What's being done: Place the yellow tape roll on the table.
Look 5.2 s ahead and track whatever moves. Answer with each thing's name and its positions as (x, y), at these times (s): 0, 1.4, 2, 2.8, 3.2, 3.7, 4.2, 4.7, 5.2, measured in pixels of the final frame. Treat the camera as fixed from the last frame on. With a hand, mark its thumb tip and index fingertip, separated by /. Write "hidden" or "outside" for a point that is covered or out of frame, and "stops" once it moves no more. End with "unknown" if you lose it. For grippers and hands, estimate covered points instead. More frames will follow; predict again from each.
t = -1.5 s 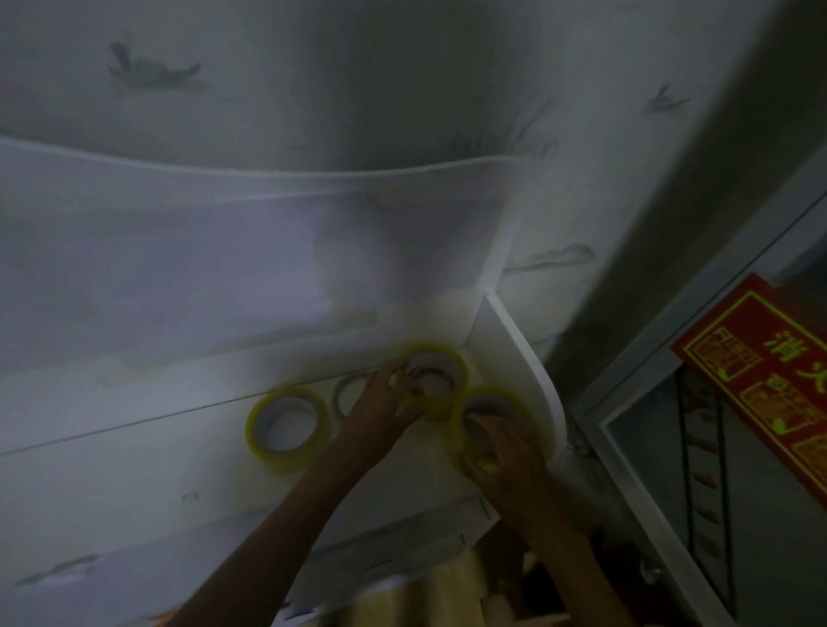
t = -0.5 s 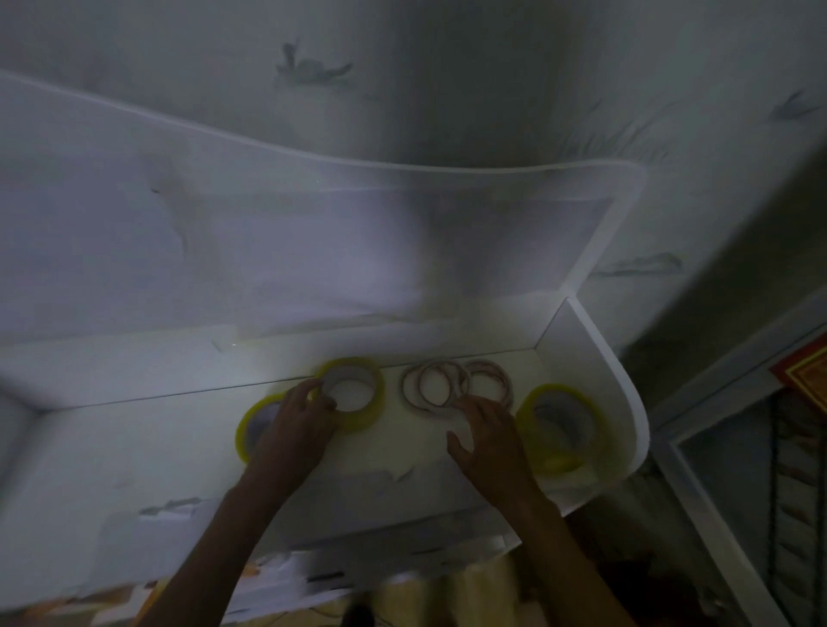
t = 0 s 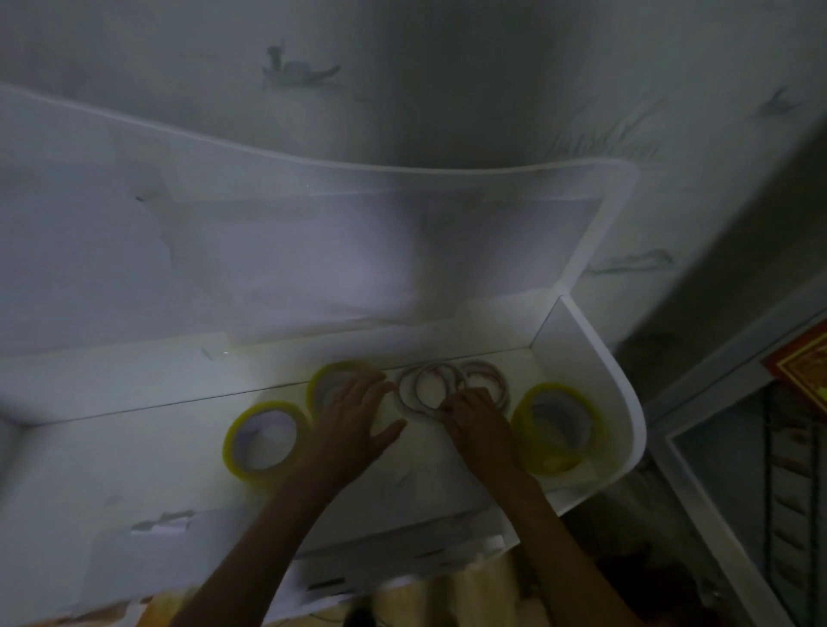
thin white tape roll: (420, 390) (416, 403) (184, 495) hidden hidden outside outside outside outside
thin white tape roll: (439, 387) (470, 394) (327, 426) outside outside outside outside outside outside
left hand: (402, 421)/(390, 391) (413, 436)/(420, 432) (181, 566)/(189, 539) unknown
right hand: (447, 413)/(447, 411) (472, 423)/(472, 420) (335, 469)/(329, 462) outside outside outside outside outside outside

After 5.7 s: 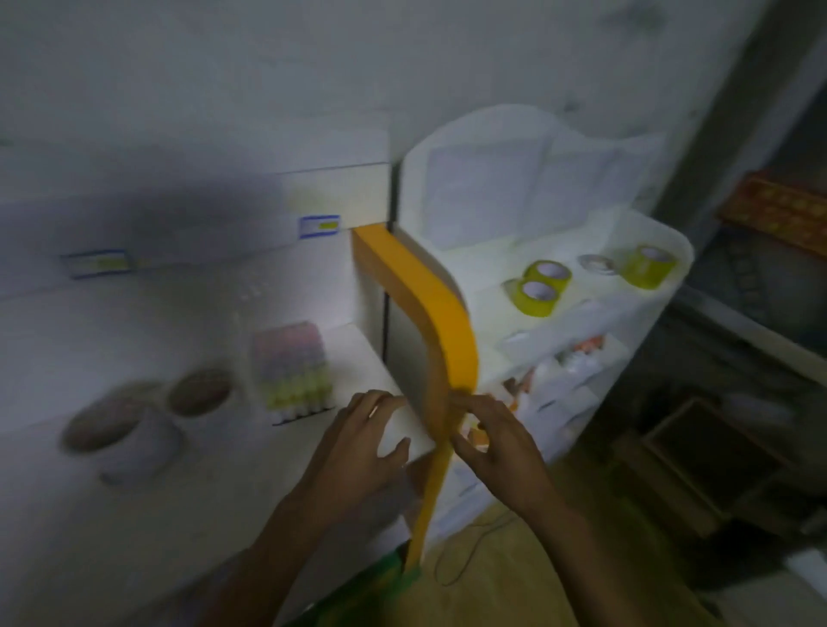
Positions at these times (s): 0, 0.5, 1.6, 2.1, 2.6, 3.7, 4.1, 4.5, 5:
thin white tape roll: (597, 262) (597, 262) (597, 262) (597, 262) (586, 274) (572, 261) (556, 266) (585, 317) (547, 531)
thin white tape roll: (636, 244) (636, 244) (636, 244) (636, 244) (636, 244) (619, 256) (606, 230) (587, 260) (539, 399)
left hand: (408, 436)/(407, 403) (612, 433)/(609, 395) (619, 287)/(610, 274) (624, 284)/(608, 272) (600, 280)/(593, 283) (586, 270)/(577, 272) (574, 278)/(563, 283) (602, 332)/(586, 340) (551, 536)/(551, 548)
right hand: (449, 432)/(449, 405) (666, 435)/(662, 408) (664, 277)/(661, 267) (657, 247)/(647, 246) (644, 245)/(633, 240) (615, 270)/(608, 275) (603, 249)/(595, 250) (587, 278)/(577, 282) (546, 409)/(535, 417)

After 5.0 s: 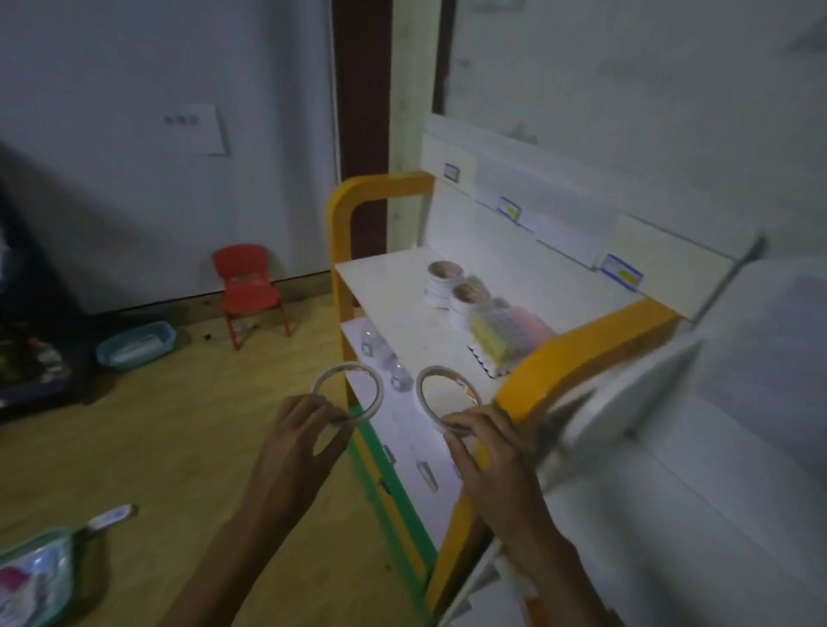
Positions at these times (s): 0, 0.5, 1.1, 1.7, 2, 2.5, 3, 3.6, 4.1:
thin white tape roll: (348, 394) (312, 308) (398, 253) (444, 265) stops
thin white tape roll: (448, 399) (383, 308) (446, 262) (470, 286) stops
left hand: (353, 431)/(345, 425) (311, 328)/(308, 321) (393, 264)/(391, 258) (431, 263)/(433, 267) (427, 270)/(432, 271) (437, 300)/(458, 296) (438, 475)/(482, 480) outside outside
right hand: (453, 430)/(446, 425) (379, 324)/(377, 323) (441, 273)/(441, 269) (457, 291)/(461, 294) (452, 294)/(457, 296) (449, 332)/(467, 330) (445, 536)/(478, 542) outside outside

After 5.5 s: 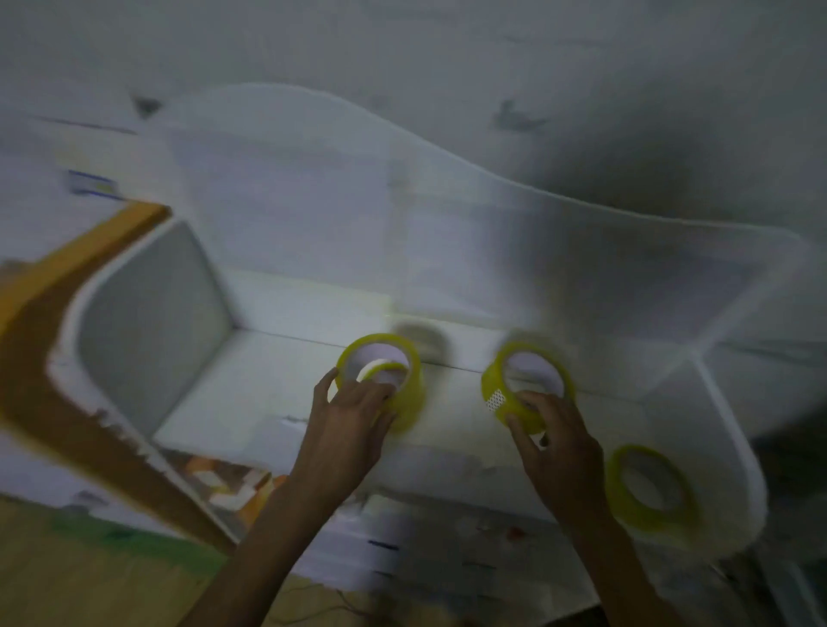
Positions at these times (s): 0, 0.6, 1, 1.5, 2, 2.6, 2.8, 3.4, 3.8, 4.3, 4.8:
yellow tape roll: (379, 372) outside outside outside outside outside outside outside stops
yellow tape roll: (529, 384) outside outside outside outside outside outside stops
left hand: (380, 412)/(384, 394) outside outside outside outside outside outside outside outside outside (208, 577)/(265, 533)
right hand: (503, 415)/(507, 399) outside outside outside outside outside outside outside outside outside outside

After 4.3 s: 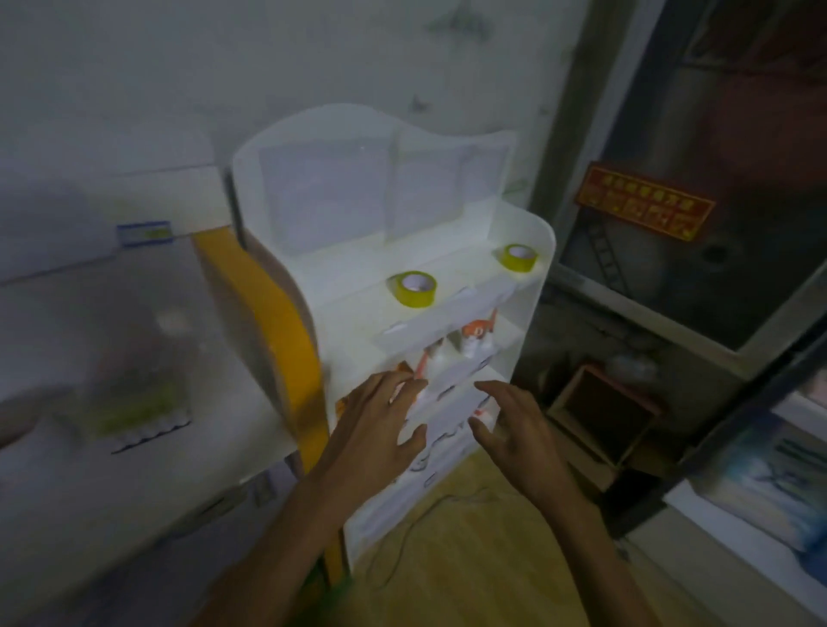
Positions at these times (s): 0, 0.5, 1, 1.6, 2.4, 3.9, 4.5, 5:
yellow tape roll: (415, 288) (415, 288) (415, 288) (435, 278) (462, 263) outside outside outside
yellow tape roll: (518, 257) (518, 257) (518, 257) (518, 257) (507, 255) (160, 501) outside outside
left hand: (423, 423)/(424, 383) (484, 327)/(479, 308) (443, 302)/(425, 295) (462, 276)/(452, 280) (490, 259)/(479, 265) outside outside outside
right hand: (467, 421)/(472, 385) (537, 331)/(539, 312) (511, 290)/(508, 280) (516, 255)/(508, 250) (514, 262)/(506, 258) (189, 515)/(148, 518) outside outside

